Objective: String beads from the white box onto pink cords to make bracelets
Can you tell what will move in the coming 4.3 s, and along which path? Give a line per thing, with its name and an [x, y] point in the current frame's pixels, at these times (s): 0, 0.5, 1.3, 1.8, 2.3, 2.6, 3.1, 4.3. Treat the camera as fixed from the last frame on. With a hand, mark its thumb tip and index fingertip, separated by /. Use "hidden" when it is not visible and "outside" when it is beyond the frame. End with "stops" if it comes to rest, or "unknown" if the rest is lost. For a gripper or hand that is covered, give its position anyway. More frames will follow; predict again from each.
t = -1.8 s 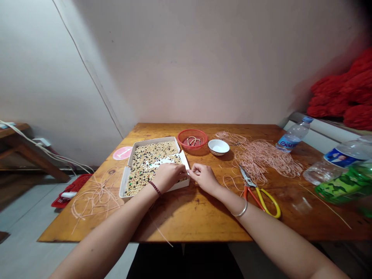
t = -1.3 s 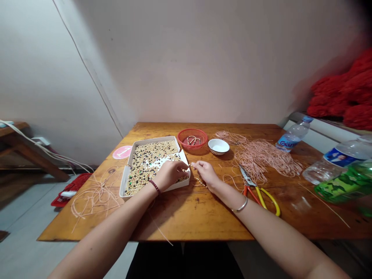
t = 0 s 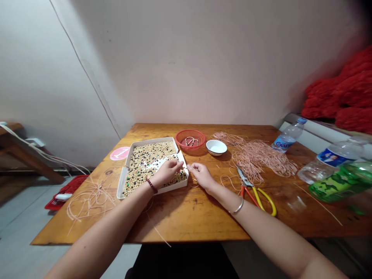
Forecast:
pink cord strung with beads: [192, 177] [188, 171] [186, 172] [186, 173] stops
left hand: [186, 162]/[180, 173] [186, 163]/[183, 163] [186, 164]/[184, 164] [187, 167]/[184, 165] [189, 170]/[186, 170] [188, 170]/[187, 170] [186, 170]/[187, 170] [186, 173]/[185, 173]

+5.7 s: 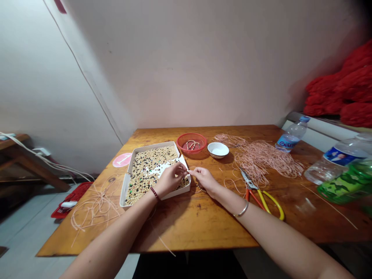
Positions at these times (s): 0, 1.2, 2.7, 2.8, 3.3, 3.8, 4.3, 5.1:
pink cord strung with beads: [192, 178] [193, 178] [192, 179] [193, 179] [192, 178] [193, 179] [198, 184] [201, 186]
left hand: [188, 174]/[187, 172] [189, 174]/[188, 173] [188, 174]/[189, 173] [188, 174]/[189, 174] [188, 176]/[188, 176] [187, 176]/[187, 176] [181, 170]/[183, 171] [174, 171]/[175, 169]

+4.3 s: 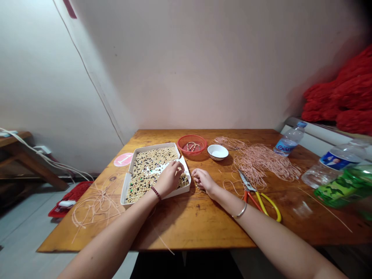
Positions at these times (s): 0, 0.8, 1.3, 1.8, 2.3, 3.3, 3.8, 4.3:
left hand: [181, 170]/[183, 172] [174, 172]/[175, 170] [177, 178]/[178, 178] [178, 182]/[179, 180] [184, 181]/[180, 180] [187, 180]/[183, 180] [188, 180]/[184, 181] [186, 179]/[184, 177]
right hand: [194, 174]/[193, 176] [192, 169]/[193, 175] [192, 170]/[194, 175] [191, 169]/[194, 175] [192, 170]/[194, 175] [188, 175]/[196, 182] [188, 176]/[195, 182] [187, 177]/[190, 181]

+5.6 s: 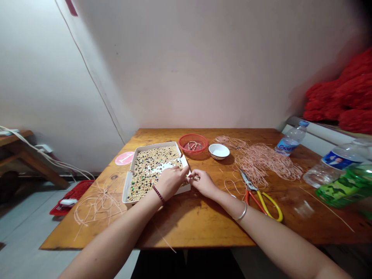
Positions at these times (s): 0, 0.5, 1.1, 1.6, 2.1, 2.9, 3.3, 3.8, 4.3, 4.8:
pink cord strung with beads: [192, 177] [192, 178] [192, 178] [197, 182] stops
right hand: [187, 179]/[191, 180] [189, 177]/[193, 178] [189, 180]/[191, 180] [194, 173]/[198, 175] stops

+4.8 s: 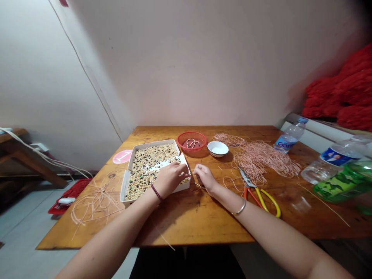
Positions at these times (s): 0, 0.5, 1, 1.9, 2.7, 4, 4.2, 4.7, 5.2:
left hand: [189, 175]/[185, 173] [189, 175]/[184, 169] [189, 174]/[183, 168] [188, 175]/[184, 169] [188, 171]/[186, 171] [182, 177]/[176, 174] [183, 182]/[180, 178] [185, 176]/[182, 176] [186, 176]/[183, 176]

